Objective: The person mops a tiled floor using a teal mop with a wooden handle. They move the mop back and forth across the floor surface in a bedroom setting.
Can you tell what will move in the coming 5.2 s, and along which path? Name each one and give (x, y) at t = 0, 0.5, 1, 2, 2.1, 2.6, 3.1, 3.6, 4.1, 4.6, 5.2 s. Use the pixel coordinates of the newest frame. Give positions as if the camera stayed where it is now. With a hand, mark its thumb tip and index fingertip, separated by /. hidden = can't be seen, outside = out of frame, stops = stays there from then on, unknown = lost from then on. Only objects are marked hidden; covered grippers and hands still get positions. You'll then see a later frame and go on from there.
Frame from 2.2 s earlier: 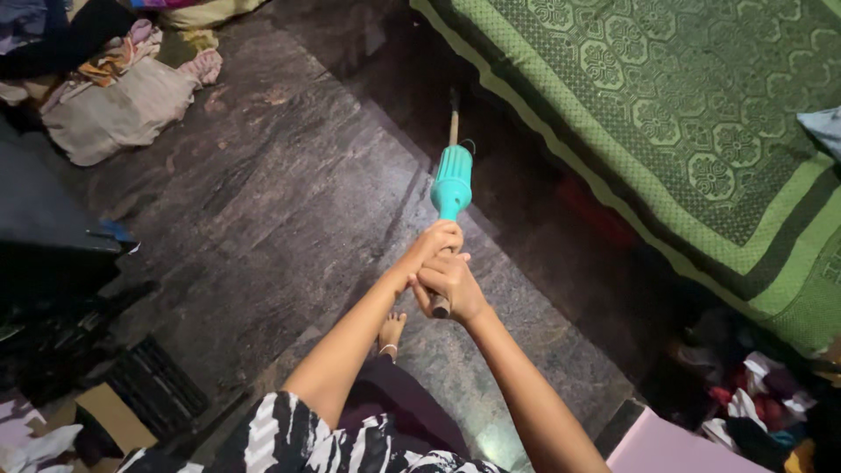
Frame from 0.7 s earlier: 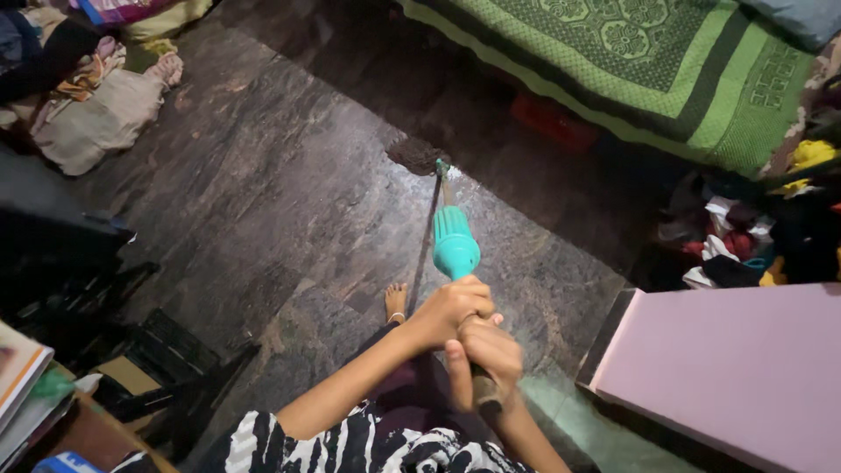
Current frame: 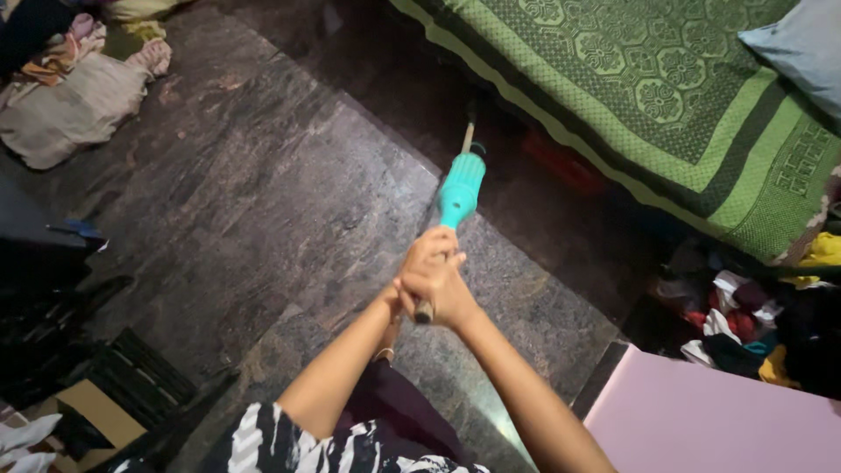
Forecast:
teal mop with wooden handle: (457, 198) (469, 280) outside (491, 276) (496, 257) (496, 318) outside outside (505, 422) (441, 324) outside
left hand: (463, 258)/(448, 255) (476, 344)/(458, 337) outside (500, 342)/(487, 335) (499, 324)/(484, 316) (489, 384)/(484, 372) outside outside outside (508, 373)/(503, 365) outside
right hand: (398, 284)/(415, 290) (414, 388)/(430, 395) outside (444, 361)/(465, 378) (444, 340)/(460, 353) (443, 410)/(464, 424) outside outside outside (512, 438)/(510, 443) outside

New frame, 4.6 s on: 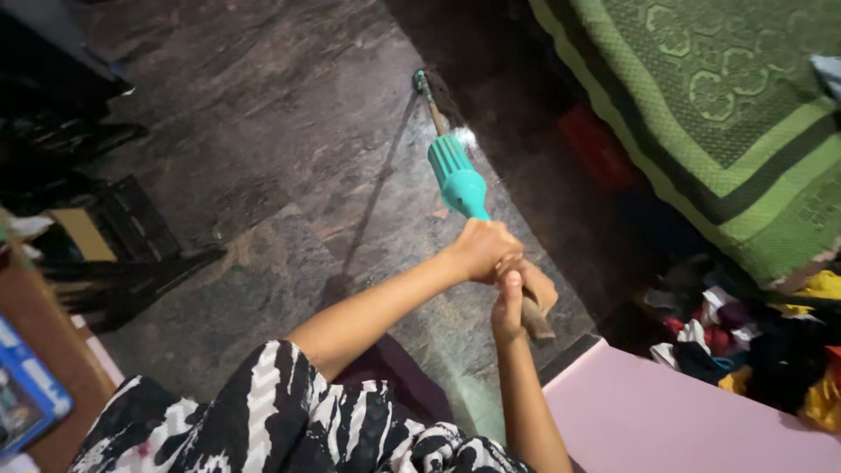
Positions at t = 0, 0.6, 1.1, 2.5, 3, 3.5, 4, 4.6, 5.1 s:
teal mop with wooden handle: (463, 188) (500, 464) outside (524, 259) (509, 458) outside (439, 424) (404, 256) (454, 467)
left hand: (506, 270)/(504, 261) outside outside (695, 344)/(696, 332) outside outside (489, 428)/(468, 432) (435, 283)/(420, 285) (523, 472)/(517, 465)
right hand: (513, 273)/(506, 288) outside outside outside outside outside outside (387, 345)/(403, 358) outside

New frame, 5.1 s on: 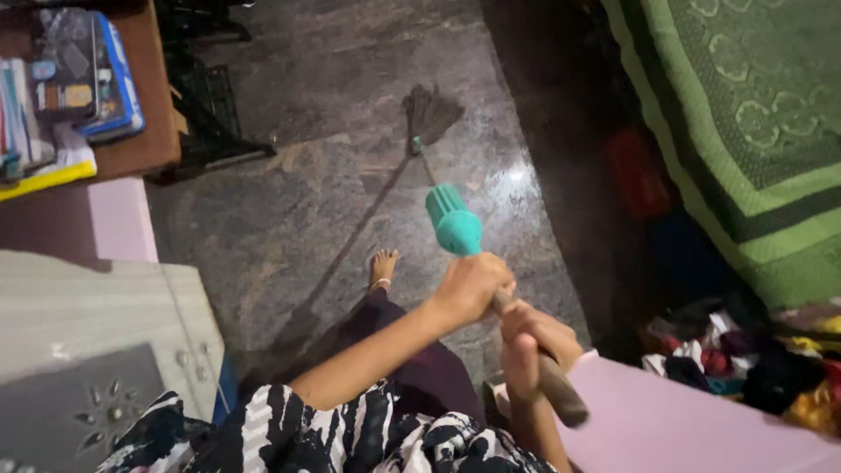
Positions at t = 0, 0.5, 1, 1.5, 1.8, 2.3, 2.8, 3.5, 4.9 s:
teal mop with wooden handle: (457, 230) (460, 319) (417, 191) (328, 73) (364, 100) (480, 190) (431, 138) (297, 23) (341, 47)
left hand: (507, 297)/(503, 290) (532, 383)/(533, 374) (478, 252)/(475, 248) (396, 128)/(390, 128) (439, 153)/(440, 151) (576, 216)/(563, 221) (521, 167)/(516, 169) (377, 58)/(375, 62) (425, 87)/(426, 86)
right hand: (526, 336)/(513, 344) outside/(604, 470) (526, 260)/(516, 280) (419, 89)/(411, 115) (478, 103)/(475, 135) (673, 211)/(652, 241) (596, 136)/(581, 171) (385, 23)/(379, 42) (458, 16)/(461, 52)

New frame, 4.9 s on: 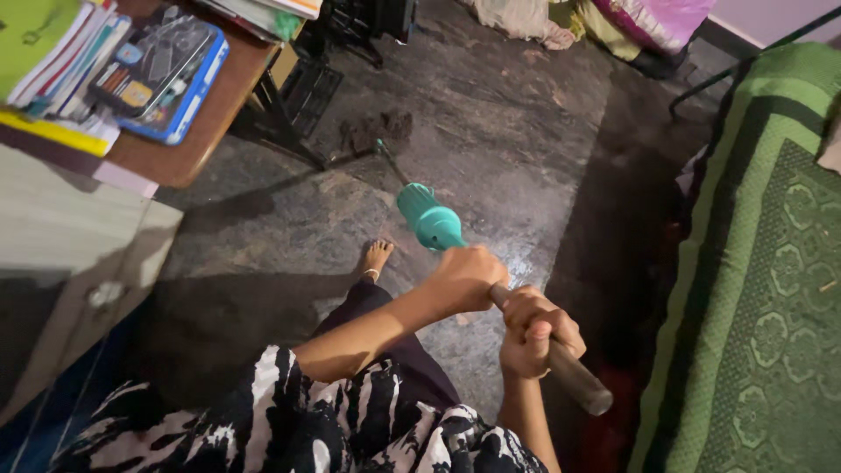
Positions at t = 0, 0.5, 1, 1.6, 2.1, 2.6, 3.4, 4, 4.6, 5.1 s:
teal mop with wooden handle: (436, 226) (426, 105) (413, 110) (449, 247) (451, 184) (467, 63) (466, 192) (473, 207) (507, 50) (510, 27)
left hand: (489, 290)/(490, 288) (482, 174)/(476, 175) (462, 167)/(448, 178) (505, 316)/(478, 318) (491, 240)/(472, 247) (501, 123)/(488, 130) (510, 274)/(488, 275) (509, 274)/(488, 277) (525, 113)/(508, 111) (508, 86)/(509, 84)
right hand: (546, 332)/(532, 337) (508, 162)/(505, 186) (450, 186)/(454, 200) (492, 346)/(488, 368) (477, 253)/(477, 274) (487, 124)/(485, 138) (487, 284)/(489, 305) (501, 293)/(497, 311) (497, 110)/(500, 121) (483, 81)/(495, 90)

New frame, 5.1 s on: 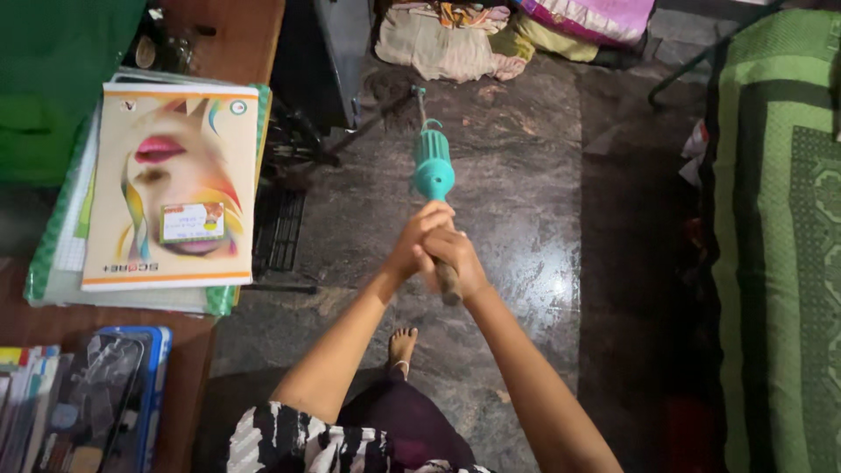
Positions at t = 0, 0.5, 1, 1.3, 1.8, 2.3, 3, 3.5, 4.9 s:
teal mop with wooden handle: (434, 176) (466, 405) outside outside (525, 373) (505, 227) outside (505, 463) (570, 253)
left hand: (450, 236)/(451, 227) outside outside outside (563, 446)/(555, 429) (522, 277)/(506, 270) outside outside (566, 323)/(554, 317)
right hand: (419, 249)/(435, 258) outside outside outside outside (483, 292)/(498, 305) outside outside (532, 339)/(547, 356)

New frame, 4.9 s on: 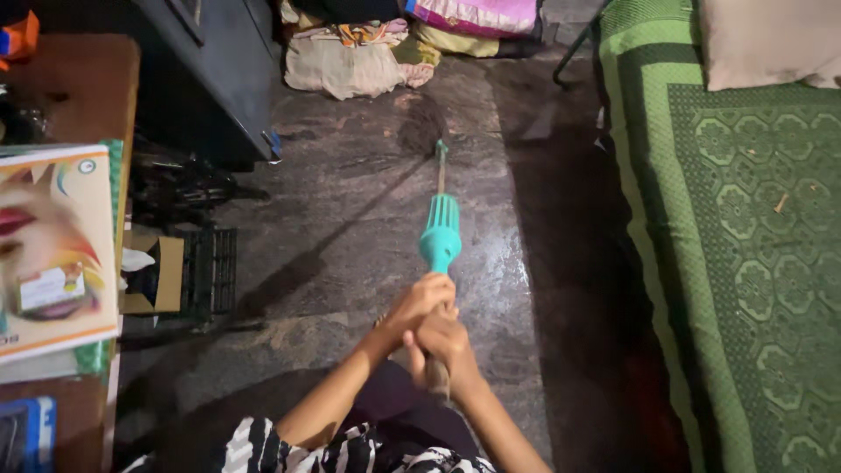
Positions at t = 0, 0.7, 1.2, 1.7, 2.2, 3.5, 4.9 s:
teal mop with wooden handle: (440, 243) (471, 352) (487, 202) (490, 90) (496, 177) (518, 186) (517, 325)
left hand: (458, 309)/(446, 307) (489, 401)/(474, 398) (501, 264)/(491, 261) (491, 142)/(481, 134) (504, 244)/(487, 237) (524, 249)/(504, 249) (519, 407)/(494, 391)
right hand: (411, 335)/(426, 348) (428, 451)/outside (449, 275)/(473, 299) (435, 147)/(448, 155) (462, 244)/(474, 256) (474, 246)/(492, 273) (472, 414)/(475, 433)

